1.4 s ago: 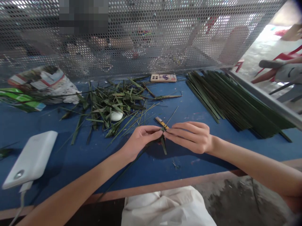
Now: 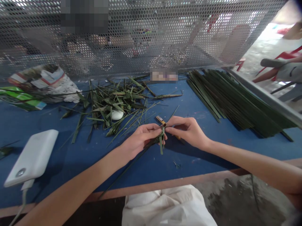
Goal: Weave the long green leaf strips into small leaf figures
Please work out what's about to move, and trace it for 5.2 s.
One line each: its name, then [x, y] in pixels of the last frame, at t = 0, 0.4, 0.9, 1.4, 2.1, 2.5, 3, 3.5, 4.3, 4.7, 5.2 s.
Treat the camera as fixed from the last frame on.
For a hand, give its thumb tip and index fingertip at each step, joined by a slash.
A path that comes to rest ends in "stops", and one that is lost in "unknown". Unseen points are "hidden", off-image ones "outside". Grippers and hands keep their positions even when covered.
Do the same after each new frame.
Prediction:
right hand: [167, 129]/[164, 130] [167, 130]/[166, 131] [165, 131]/[166, 135] [166, 128]/[164, 131] [169, 137]/[164, 136] [166, 130]/[166, 134] [166, 129]/[167, 130] [168, 128]/[167, 120] [166, 127]/[167, 131] [167, 127]/[164, 128] [167, 128]/[166, 131]

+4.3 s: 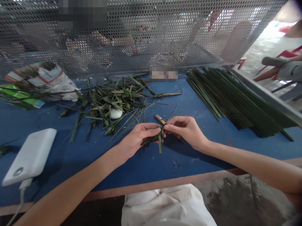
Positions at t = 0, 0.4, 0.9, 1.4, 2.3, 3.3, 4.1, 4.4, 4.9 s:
woven green leaf figure: [161, 132] [160, 132] [160, 133] [162, 134] [161, 130] [157, 129] [152, 127] stops
left hand: [164, 129]/[165, 130] [163, 129]/[165, 132] [163, 131]/[164, 133] [162, 137]/[164, 134] [157, 134]/[162, 130] [156, 131]/[159, 127] [156, 125]/[157, 122] [157, 124]/[156, 120] [156, 123]/[156, 119]
right hand: [165, 126]/[166, 130] [166, 126]/[163, 127] [166, 127]/[165, 130] [167, 132]/[166, 134] [169, 131]/[165, 132] [166, 136]/[159, 137] [165, 136]/[153, 125] [166, 132]/[154, 122] [163, 133]/[153, 120]

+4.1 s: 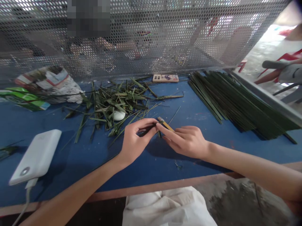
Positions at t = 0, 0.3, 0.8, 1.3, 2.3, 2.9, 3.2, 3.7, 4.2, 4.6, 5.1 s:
woven green leaf figure: [155, 129] [157, 128] [157, 129] [157, 124] [157, 119] [163, 117] [162, 117] [162, 117] [162, 110] [160, 119] [163, 119]
left hand: [159, 126]/[160, 123] [160, 126]/[159, 122] [159, 124]/[158, 121] [159, 121]/[158, 118] [159, 109]/[158, 110] [169, 105]/[166, 104] [168, 104]/[165, 102] [169, 105]/[166, 104] [167, 106]/[162, 101] [169, 122]/[166, 110] [163, 121]/[167, 118]
right hand: [168, 138]/[156, 126] [169, 133]/[157, 124] [166, 134]/[156, 121] [171, 125]/[166, 117] [152, 147]/[155, 147] [157, 138]/[164, 157] [158, 140]/[165, 160] [158, 147]/[168, 167] [161, 143]/[166, 155] [170, 120]/[168, 113] [171, 120]/[168, 118]

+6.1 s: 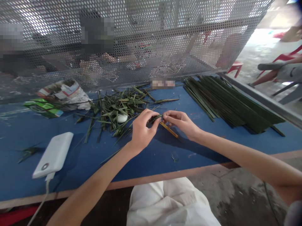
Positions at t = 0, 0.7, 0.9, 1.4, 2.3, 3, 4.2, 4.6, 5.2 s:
woven green leaf figure: [156, 119] [159, 120] [159, 120] [159, 118] [144, 110] [148, 112] [147, 115] [150, 114] [150, 111]
left hand: [160, 118]/[162, 118] [158, 118]/[160, 120] [157, 117]/[159, 119] [160, 114]/[159, 116] [143, 96]/[146, 97] [145, 102]/[147, 103] [145, 106]/[144, 107] unknown
right hand: [164, 117]/[163, 121] [162, 118]/[162, 122] [162, 118]/[163, 121] [165, 113]/[165, 116] [140, 126]/[145, 133] [152, 117]/[152, 121] [152, 121]/[153, 129] [152, 117]/[154, 121] [154, 115]/[157, 122]

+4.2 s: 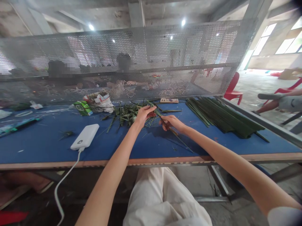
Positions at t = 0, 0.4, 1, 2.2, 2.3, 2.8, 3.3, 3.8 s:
yellow utility knife: [173, 132] [173, 132] hidden [167, 120] [167, 116] [167, 121] [162, 110] [160, 110]
right hand: [160, 116]/[160, 124] [160, 114]/[161, 119] [161, 115]/[163, 120] [166, 122]/[167, 122] [165, 119]/[166, 120] [162, 115]/[162, 118] [167, 109]/[168, 108] [167, 110]/[165, 108]

